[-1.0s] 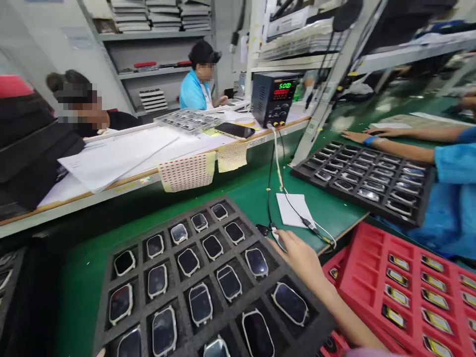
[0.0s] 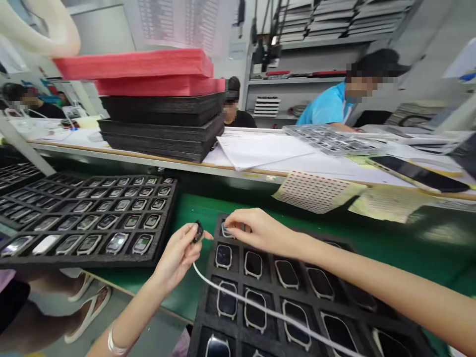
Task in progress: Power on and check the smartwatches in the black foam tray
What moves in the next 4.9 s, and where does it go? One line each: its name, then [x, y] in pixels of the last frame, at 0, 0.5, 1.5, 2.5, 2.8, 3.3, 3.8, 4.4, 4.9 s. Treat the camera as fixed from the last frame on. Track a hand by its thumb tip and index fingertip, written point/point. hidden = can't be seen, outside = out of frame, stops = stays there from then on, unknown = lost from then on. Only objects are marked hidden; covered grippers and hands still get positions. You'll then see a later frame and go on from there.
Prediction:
black charging dock with white cable: [196, 233] [231, 236] [228, 246] [229, 249] [232, 253] [233, 256] [234, 268] [233, 265] [232, 261]
silver square smartwatch: [228, 230] [237, 225] [230, 249] [231, 255] [235, 258] [234, 260] [236, 271] [233, 269] [234, 263]
left hand: [204, 227]/[205, 232] [238, 246]/[241, 243] [241, 248]/[239, 250] [238, 251]/[237, 258] [237, 251]/[237, 265] [243, 258]/[244, 262] [236, 277]/[235, 278] [265, 261]/[261, 244] [238, 259]/[237, 268]
right hand: [231, 233]/[226, 237] [235, 232]/[228, 217] [233, 254]/[224, 234] [231, 264]/[226, 237] [242, 251]/[229, 237] [244, 266]/[227, 242] [248, 279]/[232, 250] [251, 285]/[231, 263] [244, 268]/[233, 246]

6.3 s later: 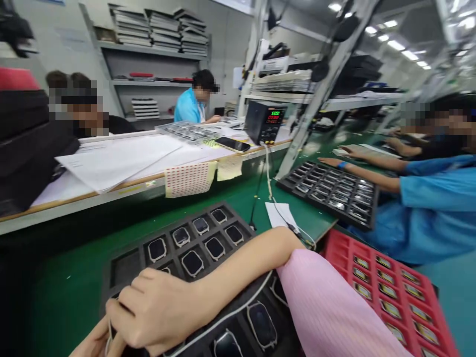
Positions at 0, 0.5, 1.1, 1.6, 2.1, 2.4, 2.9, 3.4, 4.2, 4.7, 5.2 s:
black charging dock with white cable: [111, 301] [108, 299] [120, 302] [127, 280] [131, 279] [132, 278] [126, 275] [128, 285] [106, 302] stops
silver square smartwatch: [117, 289] [114, 283] [70, 312] [77, 316] stops
silver square smartwatch: [156, 249] hidden hidden [156, 240] [154, 242] [151, 235] [146, 266] [145, 272] [147, 310] outside outside
left hand: [152, 279]/[157, 269] [118, 304]/[124, 301] [122, 309]/[129, 309] [135, 296]/[142, 281] [144, 290]/[145, 281] [146, 291]/[148, 276] [130, 281]/[139, 285] [126, 282]/[137, 298] [127, 333]/[140, 328] outside outside/[138, 337]
right hand: [130, 321]/[121, 305] [111, 309]/[96, 294] [62, 319]/[54, 303] [158, 246]/[153, 240] [160, 247]/[150, 240] [152, 252]/[144, 240] [147, 276]/[139, 266] [136, 291]/[134, 270] [134, 321]/[130, 330] outside outside

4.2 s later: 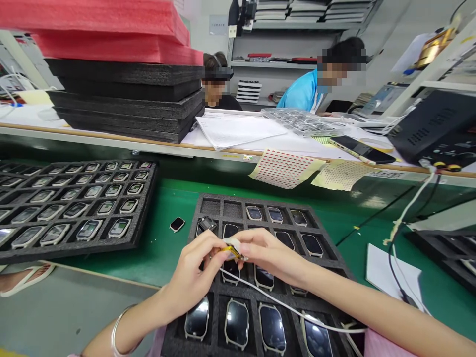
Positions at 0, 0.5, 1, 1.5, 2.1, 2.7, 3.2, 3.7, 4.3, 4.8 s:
black charging dock with white cable: [207, 224] [207, 224] [207, 224] [208, 222] [217, 228] [219, 241] [220, 237] [218, 237] [217, 247] [219, 248]
silver square smartwatch: [234, 249] [237, 302] [242, 305] [236, 211] [228, 227] [227, 238] [229, 234] [226, 233] [221, 244] [222, 246]
left hand: [225, 250]/[231, 254] [234, 302]/[210, 267] [246, 316]/[226, 259] [212, 227]/[203, 218] [220, 238]/[222, 219] [235, 249]/[234, 241] [222, 233]/[230, 249] [222, 232]/[235, 236] [229, 249]/[232, 240] [230, 249]/[231, 249]
right hand: [238, 246]/[226, 251] outside/[218, 282] outside/[221, 284] [242, 210]/[231, 212] [226, 237]/[221, 217] [230, 244]/[224, 229] [227, 246]/[223, 227] [225, 246]/[222, 226] [222, 252]/[216, 236] [219, 264]/[217, 237]

